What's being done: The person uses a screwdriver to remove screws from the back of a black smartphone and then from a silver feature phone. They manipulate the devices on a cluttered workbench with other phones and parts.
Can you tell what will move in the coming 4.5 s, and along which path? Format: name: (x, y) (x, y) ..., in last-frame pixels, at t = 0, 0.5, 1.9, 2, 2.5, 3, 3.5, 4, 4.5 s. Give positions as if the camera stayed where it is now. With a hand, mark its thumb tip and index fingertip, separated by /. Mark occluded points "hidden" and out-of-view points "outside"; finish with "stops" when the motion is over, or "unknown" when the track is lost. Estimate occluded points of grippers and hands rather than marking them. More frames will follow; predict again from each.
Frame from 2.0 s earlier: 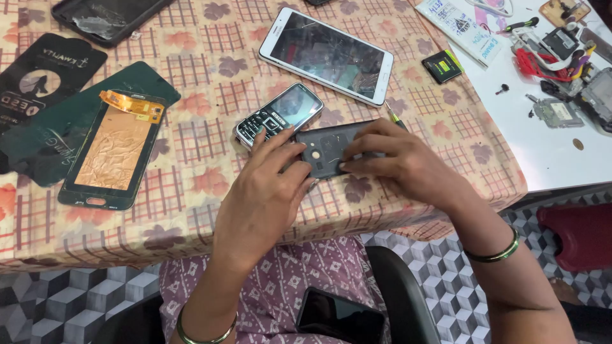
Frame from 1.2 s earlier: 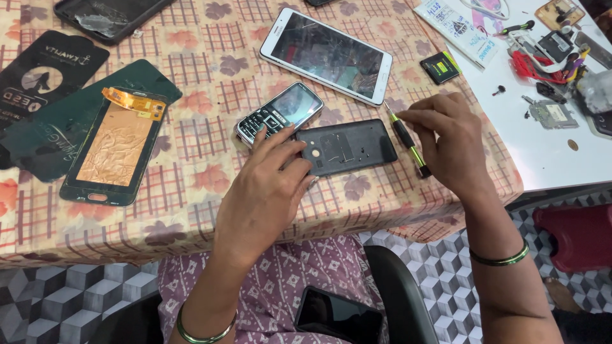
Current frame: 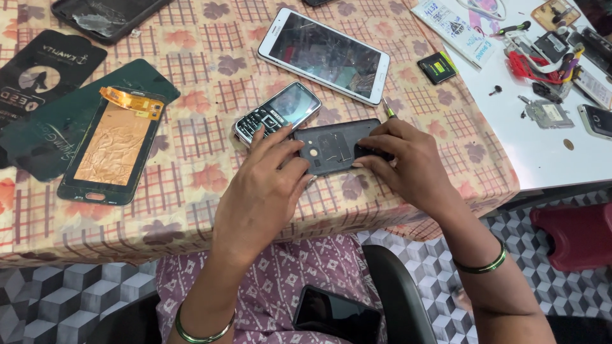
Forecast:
left hand: (307, 180)/(305, 166) (307, 179)/(304, 166) (307, 181)/(304, 165) (306, 180)/(305, 166) (307, 181)/(305, 166) (269, 173)/(235, 131) (255, 155)/(239, 116) (314, 172)/(312, 155) (315, 197)/(316, 180)
right hand: (359, 163)/(364, 143) (360, 141)/(359, 137) (379, 136)/(366, 132) (376, 137)/(359, 133) (381, 149)/(371, 144) (415, 156)/(416, 142) (392, 161)/(384, 153) (383, 164)/(362, 145) (398, 162)/(372, 143)

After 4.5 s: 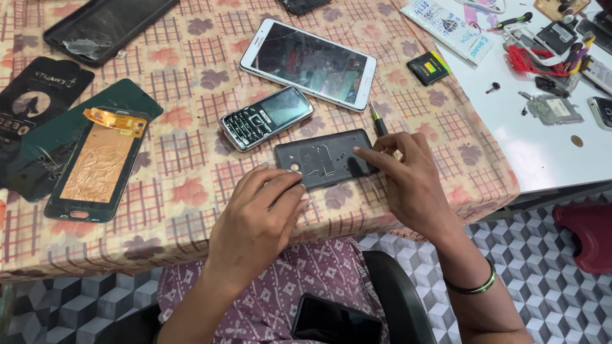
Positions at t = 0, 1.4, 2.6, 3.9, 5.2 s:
left hand: (299, 206)/(299, 188) (298, 204)/(296, 192) (297, 203)/(294, 193) (293, 199)/(287, 194) (291, 193)/(274, 176)
right hand: (386, 167)/(357, 149) (375, 176)/(351, 160) (348, 206)/(344, 160) (376, 146)/(377, 139) (370, 150)/(367, 138)

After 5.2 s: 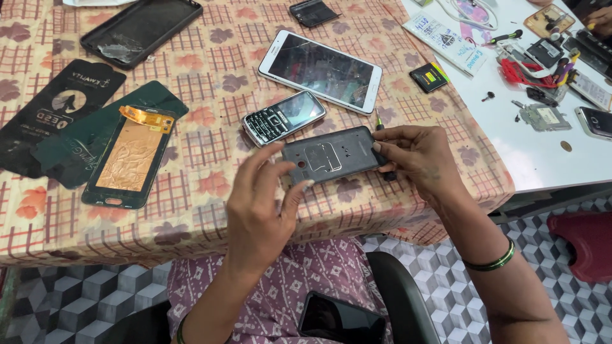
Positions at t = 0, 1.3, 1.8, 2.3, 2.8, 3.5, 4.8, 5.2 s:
black smartphone back: (331, 156) (325, 166) stops
green and black screwdriver: (383, 143) (383, 143) (402, 143) (410, 167) (387, 183) (372, 178) (335, 140) (368, 167)
left hand: (306, 184)/(291, 168) (298, 171)/(294, 154) stops
right hand: (378, 148)/(375, 137) (412, 150)/(391, 147) (413, 155)/(400, 145) (415, 175)/(401, 167) (377, 191)/(379, 182) (371, 190)/(371, 177) (354, 163)/(342, 147) (363, 176)/(371, 169)

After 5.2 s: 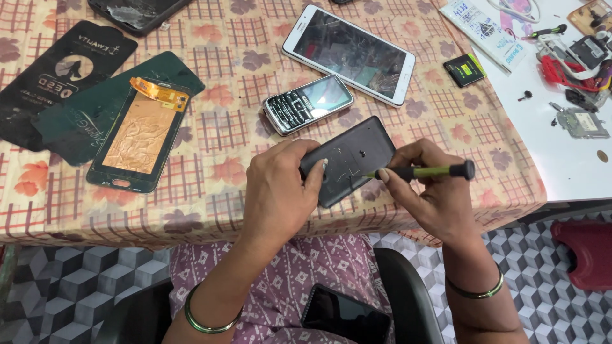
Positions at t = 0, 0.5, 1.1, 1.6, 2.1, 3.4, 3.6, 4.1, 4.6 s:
green and black screwdriver: (416, 173) (426, 175) (422, 172) (441, 157) (430, 178) (433, 166) (431, 168) stops
right hand: (385, 173)/(393, 166) (381, 184)/(384, 171) (378, 179)/(378, 168) (397, 156)/(412, 142) (392, 165)/(406, 156) (392, 168)/(400, 160) (389, 171)/(398, 163) stops

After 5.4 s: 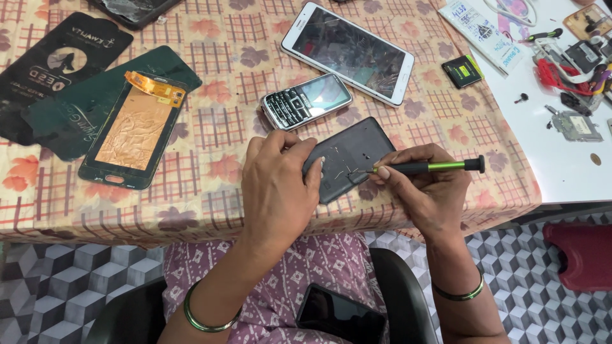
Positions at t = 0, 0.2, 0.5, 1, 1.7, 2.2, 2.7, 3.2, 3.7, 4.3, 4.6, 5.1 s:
black smartphone back: (348, 160) (352, 162) (363, 170) (369, 176) (365, 174) (365, 170) (363, 169) (361, 171) (384, 183) stops
green and black screwdriver: (427, 167) (426, 169) (421, 170) (416, 171) (415, 171) (416, 171) (414, 161) (391, 143) (390, 144) (390, 132) (386, 133) (375, 132)
left hand: (317, 163)/(310, 143) (318, 162)/(307, 139) (331, 187)/(325, 152) (325, 188)/(324, 152) (324, 186)/(322, 151) (328, 192)/(339, 179) (326, 193)/(340, 176) (325, 194)/(337, 174) (337, 147)/(338, 130) (399, 142)/(390, 127) (385, 139)/(389, 122) (387, 139)/(387, 115)
right hand: (385, 168)/(395, 160) (386, 169)/(395, 161) (381, 170)/(390, 162) (377, 173)/(387, 164) (376, 174)/(386, 165) (375, 174)/(386, 164) (377, 167)/(380, 159) (365, 161)/(366, 146) (359, 162)/(366, 150) (364, 157)/(370, 142) (371, 153)/(364, 144) (364, 154)/(369, 137)

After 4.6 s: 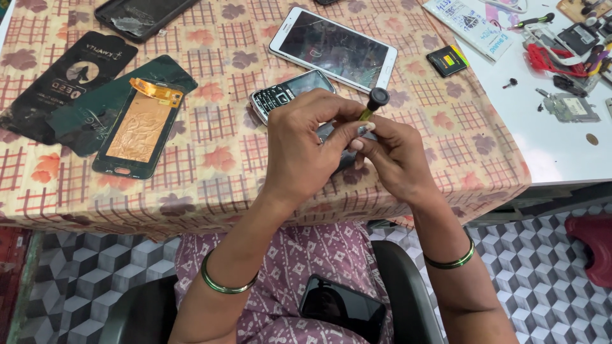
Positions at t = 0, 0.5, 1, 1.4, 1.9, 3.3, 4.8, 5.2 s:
black smartphone back: (337, 148) (337, 148) (325, 150) (323, 150) (323, 149) hidden (324, 155) (324, 155)
green and black screwdriver: (363, 118) (352, 118) (365, 119) (371, 114) (366, 115) (346, 126) (344, 114) (345, 116)
left hand: (359, 123)/(360, 107) (360, 122)/(358, 100) (317, 187)/(296, 133) (320, 187)/(298, 139) (319, 188)/(296, 139) (371, 136)/(343, 117) (349, 122)/(345, 98) (355, 127)/(342, 104)
right hand: (354, 140)/(348, 132) (346, 141)/(350, 124) (347, 133)/(353, 126) (357, 128)/(360, 125) (350, 131)/(354, 124) (316, 145)/(335, 138) (336, 141)/(347, 126) (343, 136)/(345, 132)

